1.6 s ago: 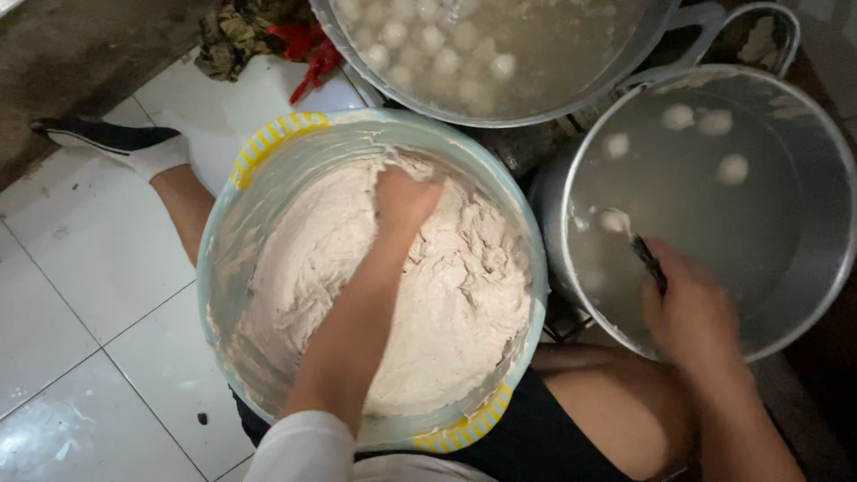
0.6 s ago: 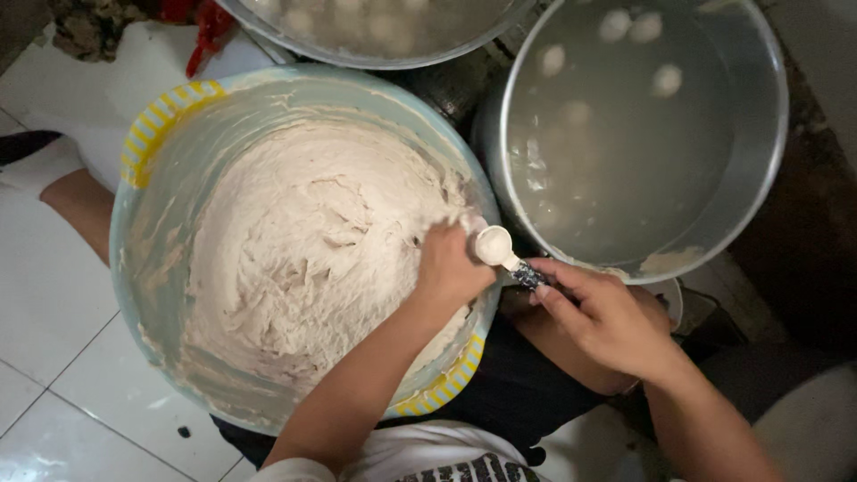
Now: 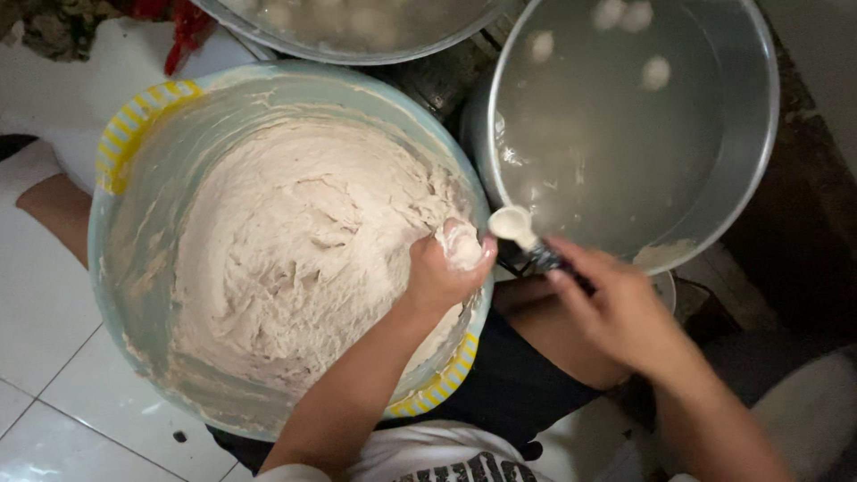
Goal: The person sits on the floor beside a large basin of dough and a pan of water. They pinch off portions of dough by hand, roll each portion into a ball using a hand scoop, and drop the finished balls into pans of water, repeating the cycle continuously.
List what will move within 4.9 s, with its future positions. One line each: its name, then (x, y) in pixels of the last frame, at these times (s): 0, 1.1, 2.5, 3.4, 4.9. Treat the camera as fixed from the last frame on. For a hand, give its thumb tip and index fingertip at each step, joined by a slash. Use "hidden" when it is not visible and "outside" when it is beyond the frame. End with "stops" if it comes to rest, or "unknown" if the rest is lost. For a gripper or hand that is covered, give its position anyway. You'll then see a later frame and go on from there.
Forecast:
small white scoop with black handle: (533, 246) (516, 258) (540, 232) (570, 206) (497, 260)
left hand: (490, 240)/(471, 241) (495, 249)/(477, 247) (490, 233)/(471, 229) (485, 226)/(468, 234) (481, 263)/(446, 234)
right hand: (555, 281)/(548, 238) (541, 295)/(537, 253) (559, 269)/(552, 251) (584, 243)/(582, 213) (524, 295)/(499, 268)

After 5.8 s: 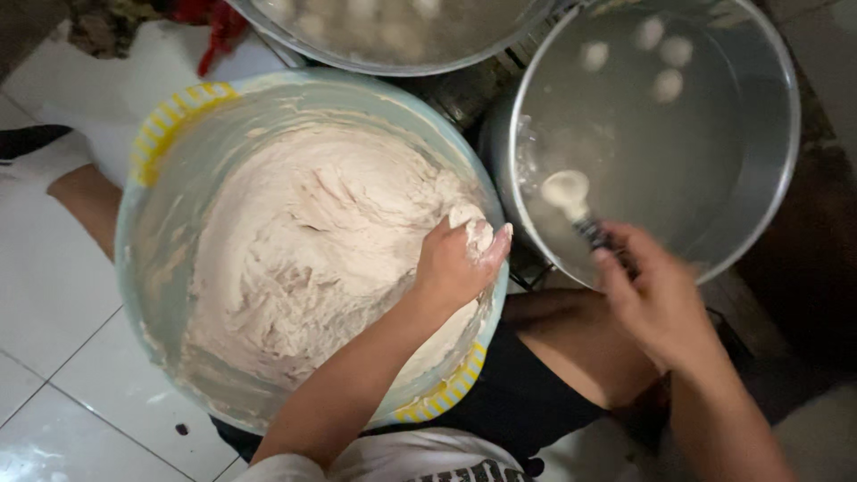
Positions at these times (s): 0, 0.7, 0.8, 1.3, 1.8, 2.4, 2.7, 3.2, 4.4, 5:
small white scoop with black handle: (584, 218) (543, 235) (570, 209) (527, 264) (596, 206) (560, 261) (525, 278) (612, 237) (616, 194) (532, 269)
left hand: (506, 233)/(489, 233) (492, 242)/(471, 227) (497, 241)/(478, 229) (509, 255)/(495, 242) (478, 249)/(457, 211) (513, 251)/(491, 249) (511, 261)/(502, 254) (507, 245)/(486, 236) (480, 205)/(448, 202) (510, 260)/(496, 257)
right hand: (599, 258)/(596, 232) (571, 279)/(559, 238) (588, 253)/(587, 210) (553, 308)/(552, 263) (608, 253)/(613, 219) (579, 299)/(572, 281) (549, 315)/(544, 277) (630, 271)/(637, 231) (633, 227)/(639, 197) (550, 309)/(552, 262)

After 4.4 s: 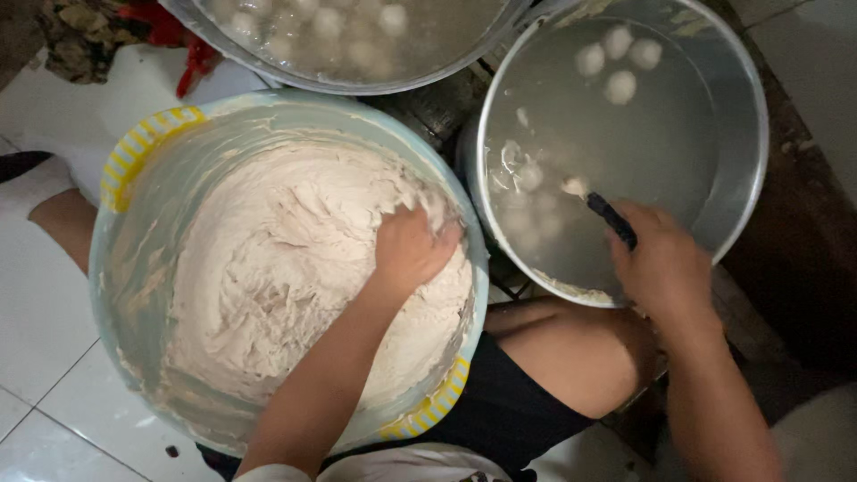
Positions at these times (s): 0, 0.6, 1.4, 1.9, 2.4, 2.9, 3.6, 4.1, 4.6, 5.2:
small white scoop with black handle: (593, 201) (509, 280) (592, 244) (508, 288) (589, 211) (497, 287) (545, 166) (522, 248) (497, 255) (522, 251)
left hand: (459, 216)/(430, 213) (491, 270)/(477, 267) (485, 257)/(467, 261) (488, 272)/(471, 259) (483, 249)/(467, 252) (490, 277)/(471, 264) (473, 283)/(414, 286) (479, 243)/(467, 237) (475, 249)/(455, 240) (482, 243)/(464, 239)
right hand: (611, 233)/(617, 203) (529, 319)/(529, 272) (599, 281)/(608, 243) (532, 326)/(517, 287) (600, 250)/(605, 207) (519, 324)/(503, 284) (565, 211)/(572, 175) (548, 291)/(542, 267) (533, 288)/(517, 258) (552, 286)/(544, 249)

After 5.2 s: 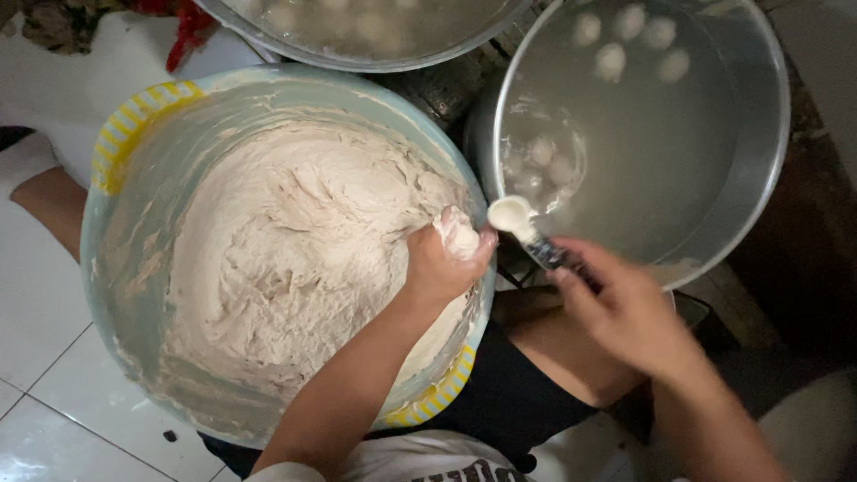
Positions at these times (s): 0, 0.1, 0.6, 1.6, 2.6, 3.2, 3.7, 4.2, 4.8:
small white scoop with black handle: (532, 240) (517, 248) (549, 211) (550, 241) (530, 274) (573, 260) (528, 281) (556, 260) (660, 202)
left hand: (490, 231)/(471, 226) (496, 236)/(478, 228) (484, 239)/(469, 221) (459, 228)/(428, 215) (498, 265)/(480, 257) (482, 250)/(467, 235) (500, 266)/(483, 260) (465, 270)/(455, 234) (488, 250)/(474, 249)
right hand: (562, 276)/(554, 238) (546, 293)/(541, 248) (570, 255)/(560, 208) (567, 286)/(560, 240) (550, 312)/(548, 289) (582, 303)/(588, 254) (546, 322)/(548, 274) (572, 300)/(563, 258) (655, 240)/(678, 212)

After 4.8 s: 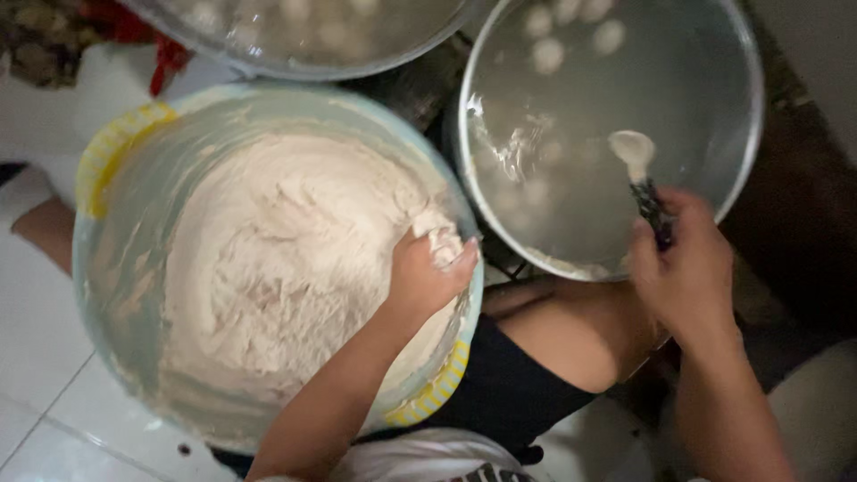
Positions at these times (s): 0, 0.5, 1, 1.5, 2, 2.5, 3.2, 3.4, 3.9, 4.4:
small white scoop with black handle: (641, 183) (500, 277) (594, 223) (507, 277) (601, 214) (502, 278) (545, 144) (551, 129) (518, 247) (527, 211)
left hand: (474, 244)/(460, 245) (487, 257)/(475, 253) (481, 243)/(464, 231) (495, 263)/(484, 255) (478, 248)/(465, 235) (492, 259)/(480, 256) (374, 184)/(335, 197) (452, 252)/(416, 252) (489, 240)/(464, 232) (470, 234)/(454, 219)
right hand: (639, 222)/(660, 191) (524, 306)/(519, 268) (608, 261)/(618, 221) (523, 310)/(510, 271) (615, 258)/(627, 219) (522, 312)/(516, 271) (549, 188)/(545, 150) (556, 173)/(569, 128) (549, 284)/(541, 247) (554, 252)/(547, 208)

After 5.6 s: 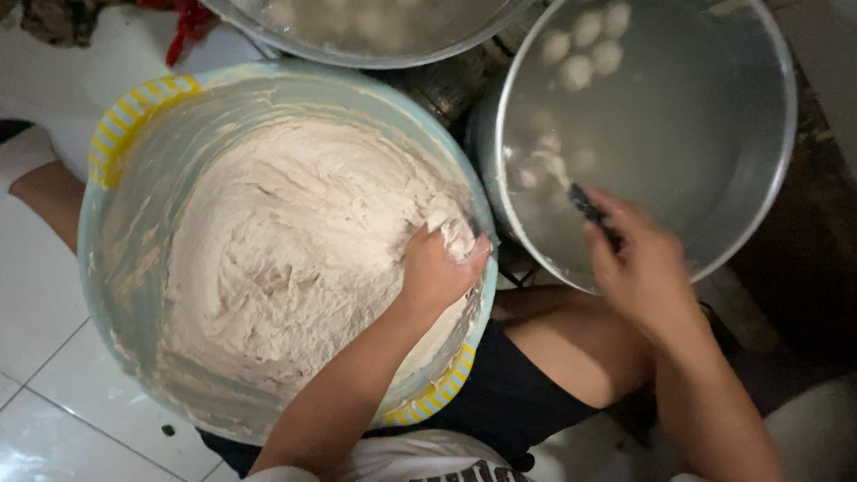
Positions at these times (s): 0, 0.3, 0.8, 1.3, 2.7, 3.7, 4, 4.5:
small white scoop with black handle: (573, 191) (519, 264) (528, 238) (562, 153) (540, 278) (622, 207) (577, 257) (512, 292)
left hand: (486, 236)/(472, 235) (496, 254)/(473, 249) (474, 277)/(420, 273) (489, 249)/(469, 238) (503, 262)/(479, 261) (487, 258)/(469, 234) (494, 253)/(483, 252) (500, 269)/(491, 250)
right hand: (588, 227)/(588, 186) (542, 311)/(539, 262) (551, 277)/(536, 243) (578, 198)/(589, 161) (558, 320)/(560, 280) (637, 245)/(645, 216) (587, 300)/(590, 278) (538, 328)/(521, 297)

